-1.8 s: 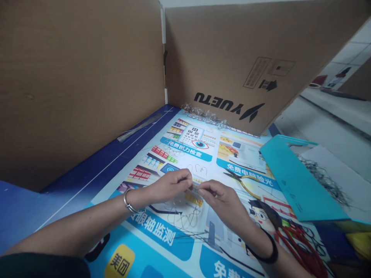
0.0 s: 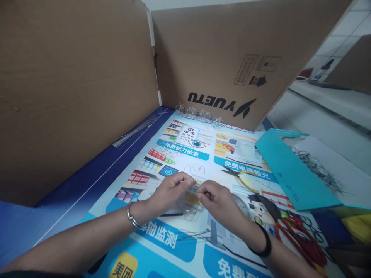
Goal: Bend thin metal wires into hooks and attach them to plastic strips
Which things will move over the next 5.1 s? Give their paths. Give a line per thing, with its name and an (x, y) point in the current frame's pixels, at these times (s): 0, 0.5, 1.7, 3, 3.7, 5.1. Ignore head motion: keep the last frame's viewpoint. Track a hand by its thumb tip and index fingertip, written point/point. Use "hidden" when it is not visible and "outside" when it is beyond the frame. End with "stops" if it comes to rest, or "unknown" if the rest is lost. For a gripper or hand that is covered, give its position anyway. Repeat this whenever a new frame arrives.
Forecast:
left hand: (193, 180)/(194, 186) (192, 180)/(192, 190) (185, 190)/(189, 190) (190, 194)/(189, 193) (193, 194)/(189, 193) (195, 193)/(190, 186)
right hand: (204, 195)/(202, 199) (204, 195)/(202, 199) (201, 197)/(200, 202) (197, 189)/(196, 192) (198, 191)/(200, 194) (200, 192)/(198, 197)

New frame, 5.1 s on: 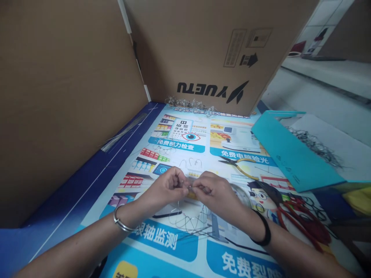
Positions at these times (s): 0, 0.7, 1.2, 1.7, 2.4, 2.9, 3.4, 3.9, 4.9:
left hand: (190, 190)/(185, 183) (188, 187)/(191, 185) (189, 189)/(195, 186) (189, 187)/(193, 186) (189, 187)/(195, 185) (190, 188)/(196, 187) (188, 189)/(195, 189) (188, 189)/(190, 188) (183, 192)/(185, 193)

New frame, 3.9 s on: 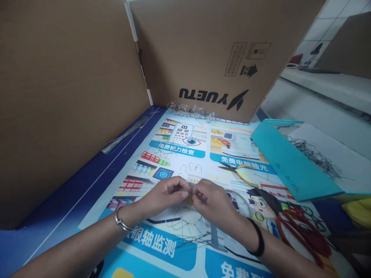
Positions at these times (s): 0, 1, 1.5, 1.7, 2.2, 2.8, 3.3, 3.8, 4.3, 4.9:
thin wire hook assembly with plastic strip: (190, 202) (188, 204) (188, 205) (188, 204) (188, 204) (186, 206) (186, 206) (186, 207) (185, 208) (184, 213)
left hand: (188, 195)/(190, 193) (182, 197)/(184, 198) (183, 196)/(185, 196) (182, 196)/(184, 195) (180, 196)/(187, 196) (181, 196)/(188, 196) (181, 197)/(187, 197) (182, 198)/(187, 197) (183, 200)/(186, 199) (182, 203)/(185, 201)
right hand: (198, 196)/(197, 200) (196, 197)/(195, 202) (196, 197)/(194, 202) (197, 197)/(195, 201) (197, 191)/(194, 198) (192, 190)/(184, 190) (193, 193)/(189, 194) (192, 193)/(187, 197) (191, 196)/(186, 199) (194, 201)/(185, 202)

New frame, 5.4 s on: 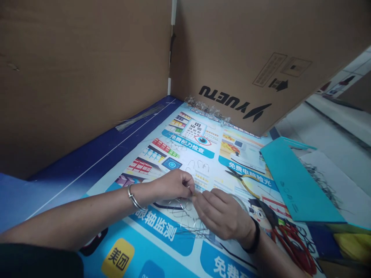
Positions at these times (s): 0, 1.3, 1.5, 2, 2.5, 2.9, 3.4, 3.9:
yellow-handled pliers: (245, 181) (245, 181) (245, 181) (250, 182) (243, 178) (242, 176) (220, 201) (218, 201)
left hand: (191, 195)/(193, 194) (188, 194)/(194, 196) (189, 194)/(193, 196) (188, 189)/(190, 190) (189, 188)/(191, 188) (189, 188)/(192, 188) (189, 190)/(192, 190) (190, 192)/(193, 192)
right hand: (202, 214)/(194, 205) (200, 191)/(196, 192) (200, 191)/(195, 192) (241, 183)/(241, 171) (243, 181)/(241, 173) (242, 179)/(240, 173) (219, 204)/(218, 200) (215, 201)/(213, 195)

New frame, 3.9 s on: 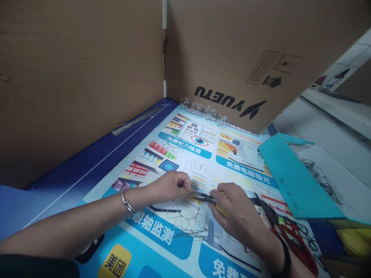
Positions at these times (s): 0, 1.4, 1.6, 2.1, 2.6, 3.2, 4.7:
yellow-handled pliers: (216, 202) (215, 199) (215, 199) (215, 198) (215, 199) (215, 198) (230, 187)
right hand: (212, 202)/(210, 196) (216, 200)/(210, 194) (216, 200)/(210, 194) (216, 200)/(210, 194) (217, 199)/(211, 193) (218, 200)/(211, 192) (227, 189)/(226, 181)

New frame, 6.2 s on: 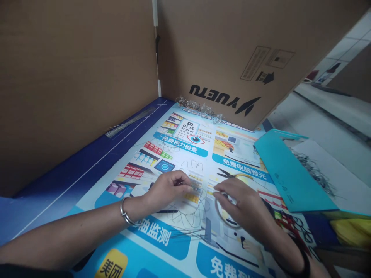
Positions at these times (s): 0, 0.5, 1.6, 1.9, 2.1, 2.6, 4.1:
left hand: (191, 188)/(188, 188) (193, 194)/(189, 193) (193, 194)/(188, 196) (195, 191)/(189, 194) (192, 187)/(188, 190) (191, 187)/(187, 190) (190, 180)/(184, 185)
right hand: (218, 191)/(216, 189) (201, 186)/(193, 187) (198, 192)/(198, 194) (198, 192)/(198, 193) (201, 194)/(200, 197) (199, 195)/(198, 198) (199, 195)/(201, 188)

